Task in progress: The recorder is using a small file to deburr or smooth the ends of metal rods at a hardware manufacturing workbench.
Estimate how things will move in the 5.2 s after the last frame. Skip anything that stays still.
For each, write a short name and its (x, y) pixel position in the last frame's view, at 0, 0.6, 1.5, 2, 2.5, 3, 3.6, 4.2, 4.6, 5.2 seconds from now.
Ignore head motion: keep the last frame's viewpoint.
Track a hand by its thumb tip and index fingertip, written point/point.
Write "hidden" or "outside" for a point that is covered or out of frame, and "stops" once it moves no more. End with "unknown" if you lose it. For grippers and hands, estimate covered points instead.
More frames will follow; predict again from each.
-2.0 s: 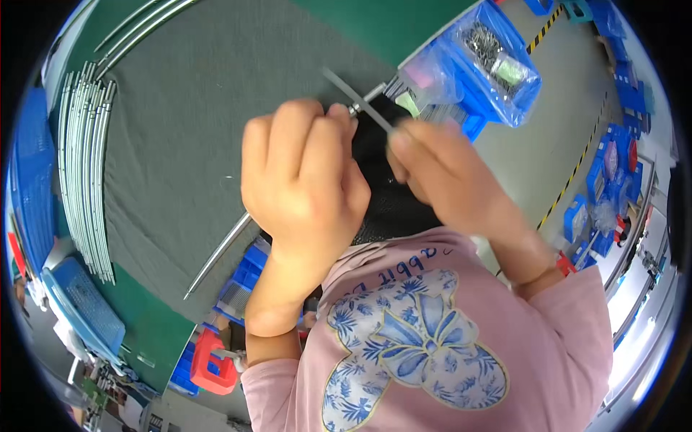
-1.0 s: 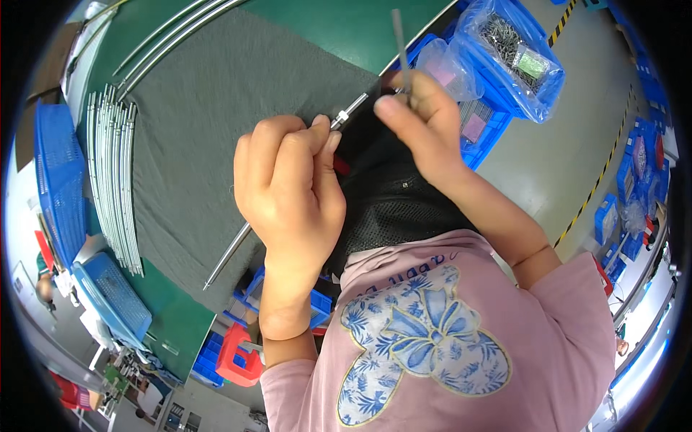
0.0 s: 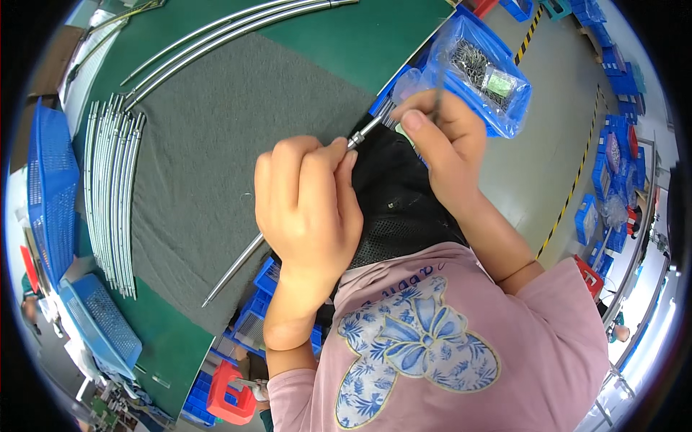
small flat metal file: (440, 86) outside hidden hidden (374, 88) (358, 115) (344, 113) (373, 139) (362, 116) (358, 119)
long steel rod with collar: (257, 241) (205, 170) (231, 14) (221, 42) stops
long steel rod with collar: hidden hidden hidden (157, 214) (281, 199) (254, 227) (261, 217) stops
left hand: (342, 154)/(341, 148) (304, 268)/(262, 264) (169, 157)/(167, 154) (182, 160)/(173, 171) (297, 208)/(296, 173) (342, 149)/(340, 129) (343, 143)/(344, 135) (347, 148)/(347, 133) stops
right hand: (400, 109)/(401, 117) (450, 34)/(435, 51) outside outside (398, 118)/(394, 147) (383, 145)/(384, 171) (372, 140)/(379, 167) (378, 163)/(380, 183) (370, 158)/(371, 172) (380, 151)/(388, 181)

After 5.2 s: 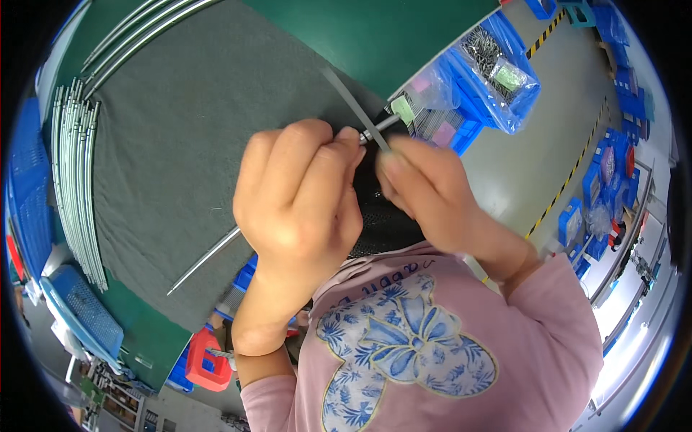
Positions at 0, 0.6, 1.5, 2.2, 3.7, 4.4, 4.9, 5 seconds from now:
small flat metal file: (360, 113) (375, 131) (361, 108) (413, 142) (391, 113) (353, 109) (379, 129) (358, 107)
left hand: (345, 154)/(347, 139) (341, 156)/(347, 138) (344, 152)/(344, 134) (338, 150)/(336, 141) (326, 134)/(328, 118) (328, 129)/(329, 117) (336, 130)/(335, 124) (335, 130)/(335, 124)
right hand: (381, 159)/(385, 191) (369, 159)/(372, 175) (373, 168)/(383, 184) (401, 159)/(397, 165) (411, 149)/(407, 113) (401, 172)/(369, 127) (431, 192)/(391, 138) (429, 184)/(383, 128)

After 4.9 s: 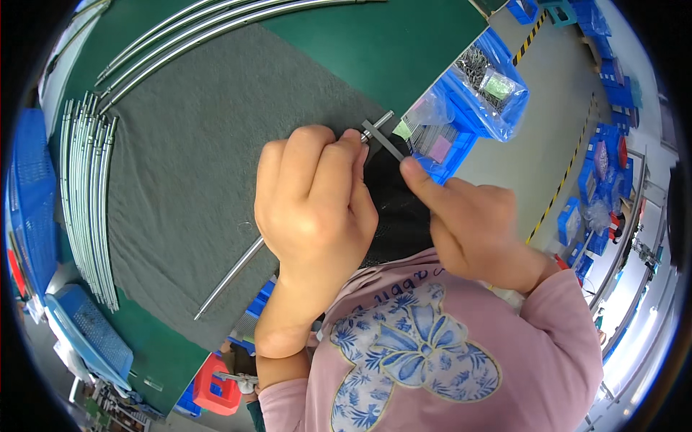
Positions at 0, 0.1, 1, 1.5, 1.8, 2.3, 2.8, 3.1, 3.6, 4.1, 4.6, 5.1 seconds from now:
small flat metal file: (389, 146) (370, 126) (365, 114) (379, 131) (374, 121) (359, 102) (376, 138) (373, 139) (419, 133) (414, 94) (457, 98) (393, 79)
long steel rod with collar: (259, 242) (260, 242) (261, 243) (261, 242) (263, 239) (263, 244) (259, 244) (257, 246) (253, 257) stops
left hand: (352, 148)/(353, 142) (351, 148)/(352, 143) (351, 153)/(352, 140) (354, 155)/(352, 142) (355, 155)/(355, 141) (352, 156)/(356, 140) (349, 151)/(350, 145) (344, 149)/(347, 147) (333, 156)/(332, 152) (332, 156)/(332, 151) (340, 156)/(339, 147) (339, 158)/(336, 148)
right hand: (440, 201)/(402, 153) (437, 193)/(396, 144) (397, 173)/(372, 129) (422, 190)/(388, 145) (429, 191)/(390, 142) (407, 176)/(375, 130) (400, 183)/(380, 144) (426, 186)/(388, 147) (423, 169)/(429, 126) (361, 141)/(370, 136) (398, 132)/(413, 118) (377, 131)/(379, 113)

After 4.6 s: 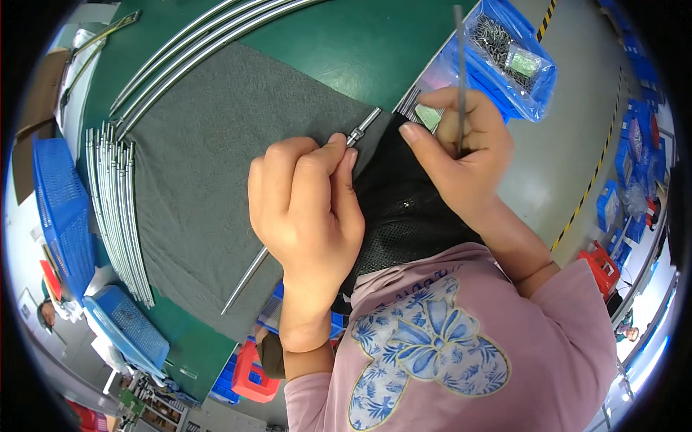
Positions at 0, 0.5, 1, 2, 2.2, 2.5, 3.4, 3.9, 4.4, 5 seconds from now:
small flat metal file: (462, 81) (388, 70) (386, 71) (393, 75) (372, 75) (372, 73) (365, 133) (376, 136) (361, 116) (382, 136)
right hand: (403, 124)/(417, 108) (379, 126)/(378, 108) (376, 120)/(377, 108) (406, 132)/(392, 126) (386, 122)/(380, 104) (383, 123)/(383, 110) (415, 174)/(382, 141) (430, 184)/(385, 146) (417, 176)/(378, 140) (404, 172)/(380, 142)

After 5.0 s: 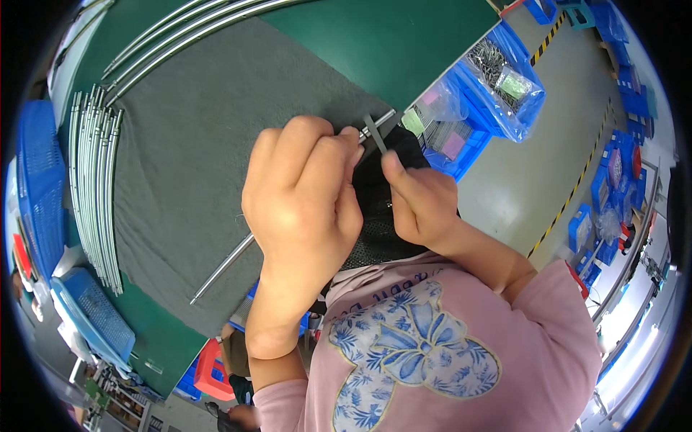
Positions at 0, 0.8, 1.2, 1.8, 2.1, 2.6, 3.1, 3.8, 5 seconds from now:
small flat metal file: (377, 137) (379, 146) (357, 113) (432, 110) (440, 88) (445, 97) (370, 123) (385, 144) (388, 142)
left hand: (344, 154)/(350, 145) (342, 154)/(346, 141) (346, 155)/(348, 141) (342, 150)/(340, 144) (340, 147)/(337, 141) (345, 148)/(344, 143) (339, 146)/(336, 139) (352, 149)/(349, 142) (353, 150)/(351, 144)
right hand: (393, 175)/(377, 142) (390, 172)/(373, 147) (399, 169)/(374, 135) (418, 160)/(425, 118) (383, 130)/(392, 133) (421, 130)/(427, 120) (413, 170)/(382, 130) (426, 195)/(392, 159) (430, 192)/(397, 152)

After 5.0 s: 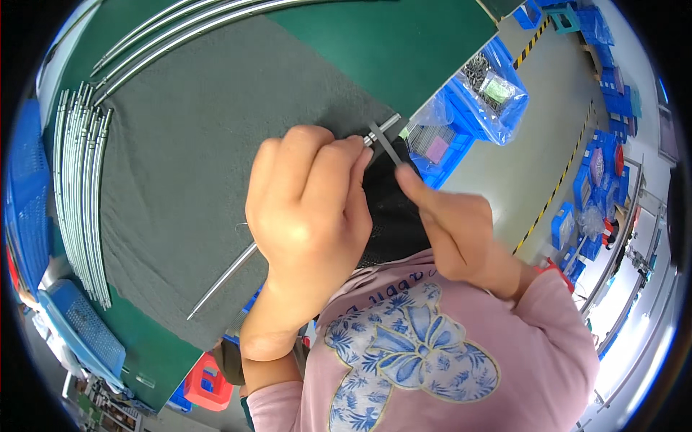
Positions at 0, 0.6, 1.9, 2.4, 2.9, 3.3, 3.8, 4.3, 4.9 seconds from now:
small flat metal file: (388, 148) (383, 141) (384, 146) (354, 111) (360, 119) (368, 131) (338, 98) (340, 106) (401, 151)
long steel rod with collar: (252, 248) (252, 249) (252, 252) (251, 253) (252, 251) (250, 253) (250, 257) (251, 257) (246, 262)
left hand: (355, 156)/(356, 150) (356, 155)/(354, 148) (353, 154)/(351, 154) (351, 158)/(346, 157) (350, 158)/(348, 159) (349, 158)/(345, 157) (346, 159)/(341, 162) (344, 158)/(342, 158) (338, 158)/(333, 160)
right hand: (428, 198)/(398, 159) (430, 200)/(396, 160) (427, 196)/(395, 160) (421, 184)/(379, 145) (443, 191)/(396, 154) (431, 197)/(391, 156) (393, 178)/(367, 140) (388, 166)/(363, 130) (413, 192)/(417, 147)

